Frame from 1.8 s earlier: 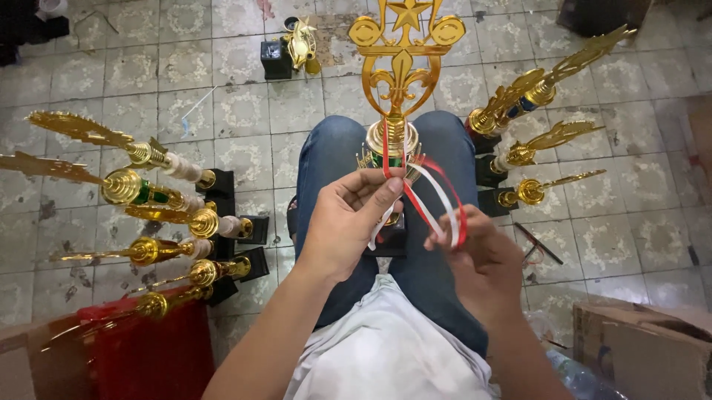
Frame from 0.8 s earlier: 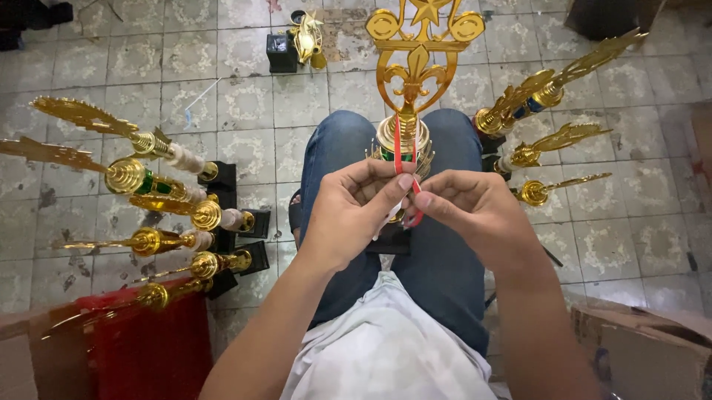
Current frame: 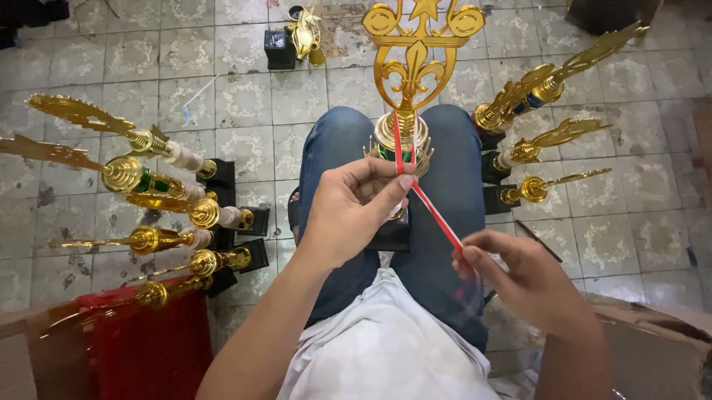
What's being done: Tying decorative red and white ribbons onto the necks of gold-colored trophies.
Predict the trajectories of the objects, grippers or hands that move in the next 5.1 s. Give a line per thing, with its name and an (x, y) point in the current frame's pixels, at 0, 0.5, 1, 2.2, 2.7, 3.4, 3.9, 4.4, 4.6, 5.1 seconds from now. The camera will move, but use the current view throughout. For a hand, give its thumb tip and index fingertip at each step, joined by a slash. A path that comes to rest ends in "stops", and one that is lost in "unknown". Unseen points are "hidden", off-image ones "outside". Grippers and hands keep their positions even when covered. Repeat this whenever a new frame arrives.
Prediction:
red and white ribbon: (416, 187) (415, 181) (408, 182) (415, 176) (413, 144) (415, 128) (412, 117) (408, 110) (407, 110) (413, 112)
left hand: (407, 188)/(412, 173) (410, 185)/(415, 173) (411, 182)/(410, 173) (411, 198)/(409, 181) (357, 159)/(363, 146) (316, 205)/(323, 206) (316, 172)/(315, 142) (394, 119)/(390, 106) (396, 112)/(389, 106) (398, 117)/(391, 117)
right hand: (464, 258)/(456, 264) (437, 216)/(442, 192) (423, 196)/(413, 198) (431, 200)/(423, 205) (475, 159)/(480, 156) (518, 193)/(510, 192) (530, 134)/(521, 122) (428, 132)/(432, 123) (430, 133)/(433, 124) (434, 137)/(438, 132)

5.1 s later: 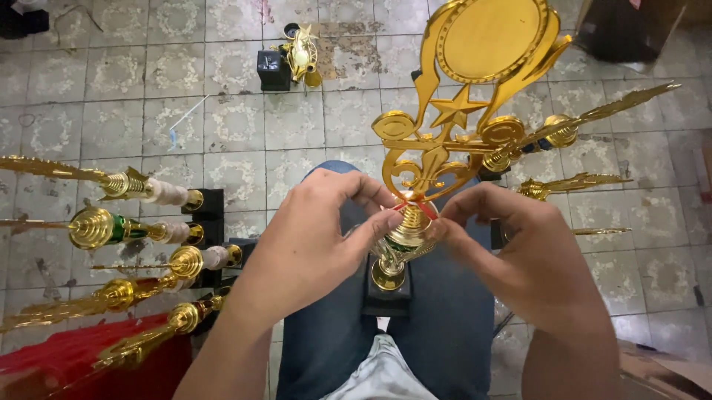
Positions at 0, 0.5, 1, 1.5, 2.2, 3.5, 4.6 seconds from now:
red and white ribbon: (412, 203) (415, 185) (435, 197) (439, 188) (441, 191) (431, 186) (391, 168)
left hand: (394, 224)/(386, 217) (387, 197)/(382, 195) (388, 200)/(433, 178) (384, 188)/(429, 164) (383, 195)/(424, 170) (378, 189)/(417, 164) (353, 213)/(353, 202)
right hand: (436, 238)/(441, 230) (456, 217)/(446, 202) (473, 227)/(469, 228) (471, 221)/(463, 222) (471, 231)/(470, 227) (442, 205)/(439, 201) (411, 165)/(440, 141)

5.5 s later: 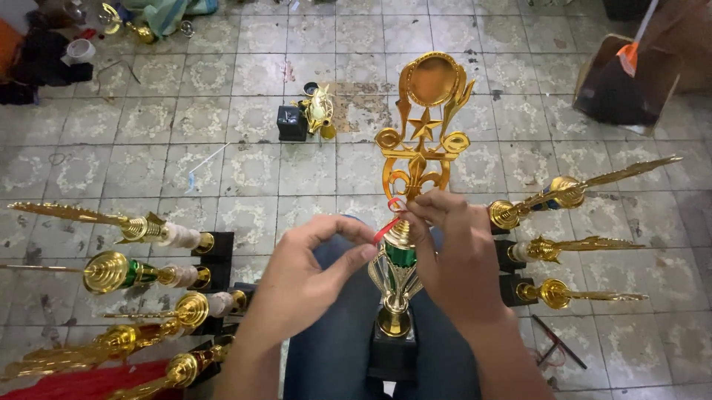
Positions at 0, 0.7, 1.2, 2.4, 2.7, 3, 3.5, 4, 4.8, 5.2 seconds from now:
red and white ribbon: (393, 218) (412, 207) (406, 211) (401, 220) (402, 220) (399, 221) (396, 221) (397, 214) (399, 228) (400, 220)
left hand: (375, 255)/(376, 242) (416, 217)/(399, 199) (372, 242)/(376, 217) (359, 234)/(361, 236) (353, 241)/(353, 240) (351, 245)/(355, 244) (343, 255)/(348, 259) (330, 229)/(333, 237) (416, 236)/(422, 225) (417, 218)/(396, 195)
right hand: (410, 223)/(425, 197) (413, 225)/(445, 204) (422, 223)/(449, 196) (439, 222)/(453, 201) (438, 222)/(450, 202) (437, 222)/(451, 199) (429, 225)/(446, 204) (431, 213)/(444, 195) (419, 235)/(437, 211) (408, 232)/(424, 204)

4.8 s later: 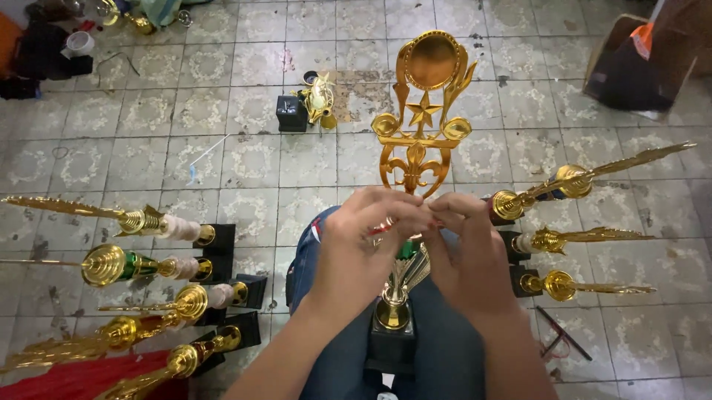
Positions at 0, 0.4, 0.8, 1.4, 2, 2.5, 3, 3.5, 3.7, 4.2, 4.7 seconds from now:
red and white ribbon: (400, 223) (402, 214) (395, 207) (424, 206) (419, 205) (419, 203) (416, 206) stops
left hand: (418, 232)/(424, 221) (419, 213)/(397, 188) (417, 212)/(399, 188) (421, 197)/(401, 185) (416, 198)/(393, 184) (400, 193)/(381, 176) (394, 228)/(361, 179) (350, 217)/(341, 177) (348, 209)/(343, 174) (356, 217)/(357, 188) (317, 264)/(323, 258)
right hand: (422, 230)/(441, 205) (410, 226)/(428, 197) (415, 217)/(414, 205) (401, 238)/(456, 194) (411, 219)/(422, 205) (431, 220)/(439, 208) (473, 222)/(474, 176) (472, 226)/(467, 204) (472, 233)/(469, 216) (453, 258)/(450, 237) (494, 244)/(486, 214)

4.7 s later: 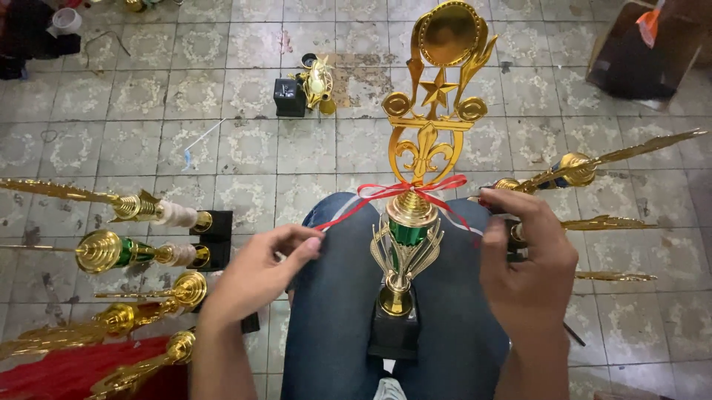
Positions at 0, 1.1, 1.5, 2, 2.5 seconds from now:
left hand: (317, 246)/(322, 242) (426, 234)/(412, 184) (396, 216)/(374, 157) (367, 211)/(372, 202) (369, 213)/(374, 205)
right hand: (493, 226)/(487, 196) (439, 217)/(441, 202) (442, 216)/(454, 187) (418, 211)/(445, 162) (438, 219)/(418, 189)

